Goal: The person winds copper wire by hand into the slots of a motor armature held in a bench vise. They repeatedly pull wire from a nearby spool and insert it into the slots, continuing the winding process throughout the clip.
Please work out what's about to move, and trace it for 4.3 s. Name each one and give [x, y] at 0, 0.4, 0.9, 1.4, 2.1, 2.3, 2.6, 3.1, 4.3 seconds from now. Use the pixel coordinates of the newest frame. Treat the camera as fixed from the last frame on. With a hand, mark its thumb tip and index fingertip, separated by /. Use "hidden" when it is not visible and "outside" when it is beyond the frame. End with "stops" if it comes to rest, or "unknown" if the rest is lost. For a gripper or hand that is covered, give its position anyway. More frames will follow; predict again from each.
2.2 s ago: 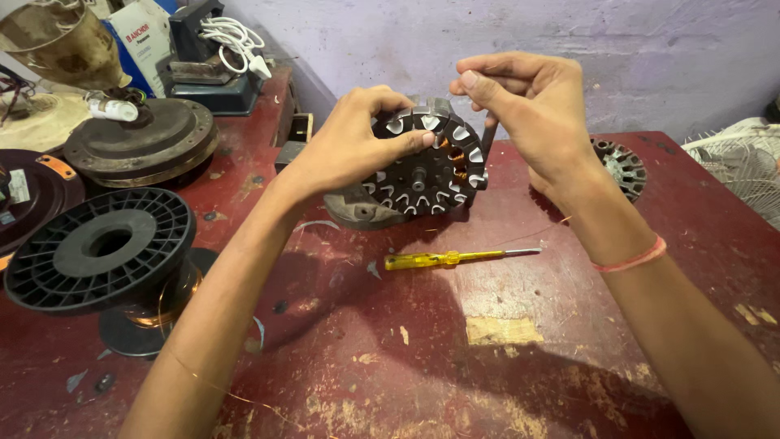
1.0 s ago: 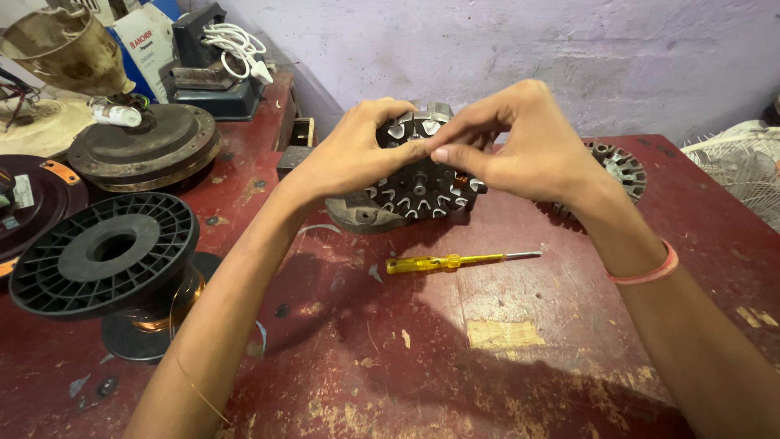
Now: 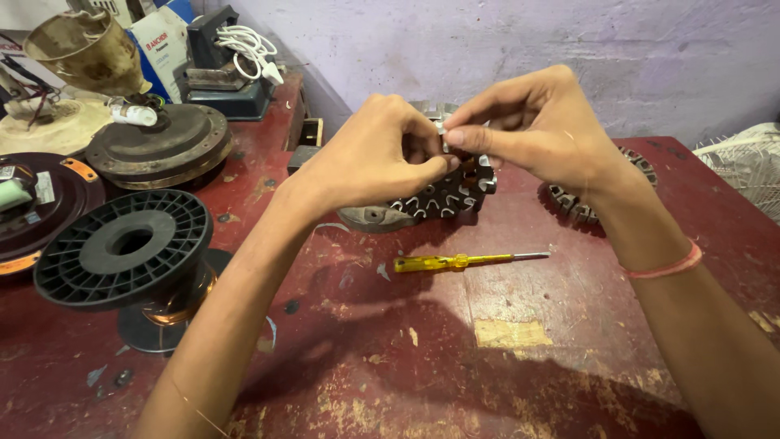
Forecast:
thin copper wire strand: [444, 141] [453, 121] [450, 115] [455, 110] [450, 109] [450, 110] [450, 108] [451, 109] [462, 117]
left hand: [447, 163]/[430, 165] [437, 142]/[423, 153] [432, 134]/[419, 130] [435, 126]/[421, 95] [435, 131]/[443, 105] [434, 121]/[440, 110] [428, 118]/[434, 109] [430, 136]/[429, 108] [434, 138]/[439, 110]
right hand: [458, 137]/[453, 126] [471, 98]/[475, 89] [468, 102]/[465, 95] [472, 99]/[466, 93] [463, 110]/[459, 107] [465, 107]/[461, 106] [465, 104]/[461, 104] [465, 103]/[462, 104] [463, 123]/[459, 123]

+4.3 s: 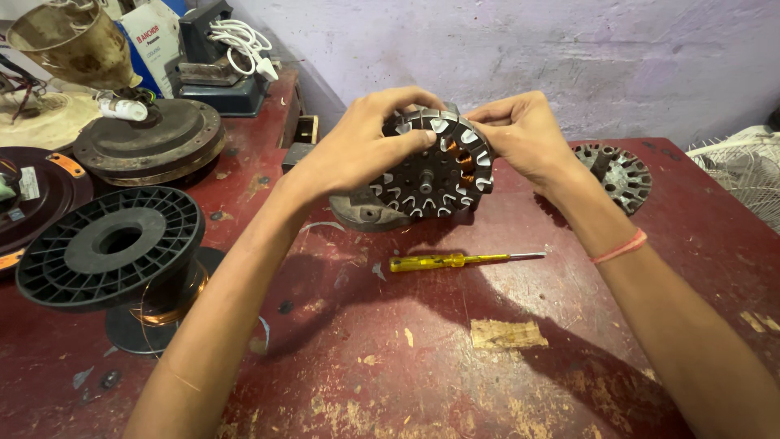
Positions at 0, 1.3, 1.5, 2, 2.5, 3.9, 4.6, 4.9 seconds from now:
thin copper wire strand: [458, 117] [456, 109] [457, 114] [449, 171] [451, 192] [450, 168] [430, 104] [423, 103]
left hand: [431, 138]/[436, 109] [440, 146]/[445, 104] [432, 146]/[444, 107] [430, 144]/[443, 110] [439, 145]/[442, 118] [452, 174]/[452, 172] [432, 113]/[408, 128] [422, 123]/[408, 106]
right hand: [459, 124]/[455, 123] [462, 105]/[463, 102] [465, 112]/[467, 107] [458, 178]/[454, 165] [462, 196]/[457, 184] [466, 163]/[456, 161] [435, 99]/[435, 89] [429, 99]/[431, 96]

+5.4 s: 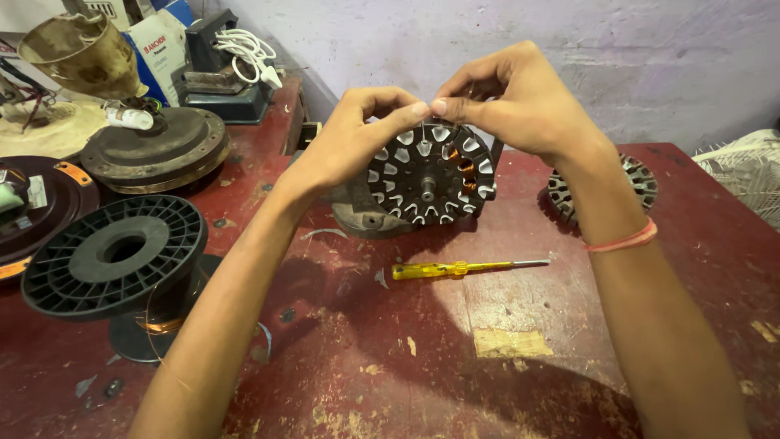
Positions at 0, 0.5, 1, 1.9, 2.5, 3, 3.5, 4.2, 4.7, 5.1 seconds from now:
thin copper wire strand: [431, 110] [435, 109] [429, 114] [438, 116] [457, 121] [462, 163] [458, 194] [466, 193] [439, 180] [457, 180]
left hand: [420, 115]/[421, 125] [434, 140]/[431, 120] [429, 140]/[423, 99] [431, 144]/[429, 137] [429, 147]/[428, 145] [430, 145]/[430, 143] [433, 146]/[432, 143] [439, 152]/[439, 151] [429, 134]/[439, 102] [447, 184]/[450, 183]
right hand: [437, 108]/[438, 103] [441, 104]/[443, 100] [438, 115]/[440, 112] [451, 116]/[448, 114] [470, 124]/[466, 111] [490, 153]/[472, 154] [472, 185]/[453, 189] [482, 187]/[470, 189] [475, 182]/[464, 179] [478, 171]/[470, 168]

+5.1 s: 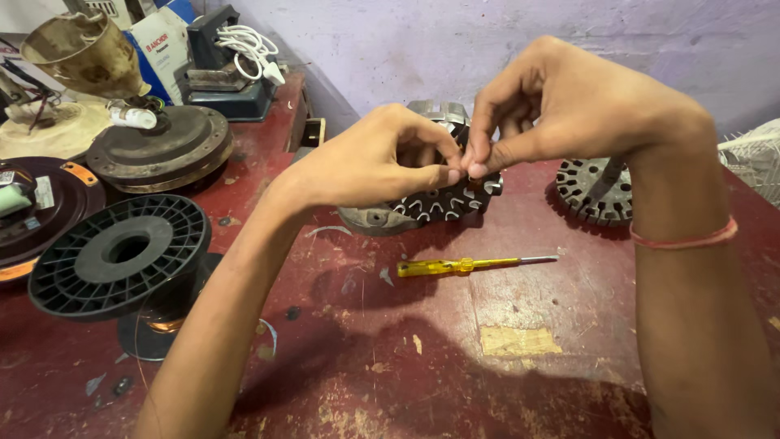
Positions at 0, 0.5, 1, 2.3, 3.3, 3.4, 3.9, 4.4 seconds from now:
thin copper wire strand: [464, 173] [460, 123] [448, 122] [430, 102] [447, 109] [448, 112] [488, 101] [479, 108]
left hand: [454, 178]/[458, 177] [440, 168]/[445, 164] [450, 136]/[420, 143] [438, 96]/[428, 110] [437, 127]/[430, 119] [439, 131]/[429, 118] [443, 150]/[429, 116] [445, 149]/[435, 125]
right hand: [486, 164]/[478, 161] [484, 79]/[501, 66] [435, 91]/[455, 84] [440, 86]/[462, 73] [451, 98]/[469, 88] [454, 104]/[470, 94] [500, 99]/[510, 89] [486, 107]/[502, 92]

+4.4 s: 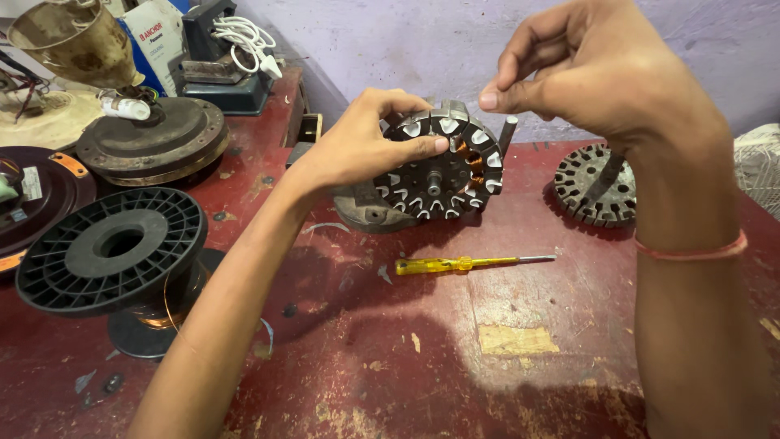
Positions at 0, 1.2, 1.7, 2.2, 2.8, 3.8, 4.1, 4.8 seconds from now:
thin copper wire strand: [481, 106] [456, 178] [447, 135] [447, 110] [436, 113] [445, 90] [447, 101] [472, 102]
left hand: [446, 147]/[436, 123] [453, 141]/[451, 117] [438, 137]/[441, 161] [445, 140]/[447, 160] [432, 131]/[404, 143] [446, 129]/[435, 103] [448, 131]/[441, 109] [445, 143]/[432, 125]
right hand: [489, 105]/[505, 91] [469, 184]/[480, 173] [456, 133]/[465, 121] [450, 82]/[467, 74] [439, 96]/[451, 90] [451, 85]/[462, 77] [450, 99]/[460, 89] [480, 105]/[487, 88]

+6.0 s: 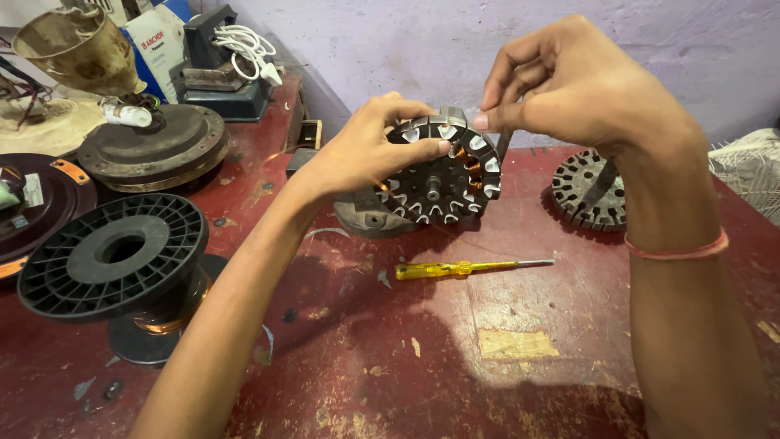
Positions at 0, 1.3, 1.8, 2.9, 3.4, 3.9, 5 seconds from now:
thin copper wire strand: [475, 124] [476, 137] [469, 167] [449, 97] [448, 101] [447, 114] [455, 111]
left hand: [447, 150]/[437, 125] [450, 150]/[449, 121] [443, 163]/[463, 122] [442, 121]/[431, 131] [440, 131]/[422, 132] [445, 144]/[394, 143] [442, 148]/[438, 116]
right hand: [485, 125]/[492, 115] [484, 135]/[487, 129] [482, 166]/[475, 164] [462, 76]/[475, 68] [454, 87]/[463, 78] [451, 97]/[456, 89] [463, 112]/[459, 104]

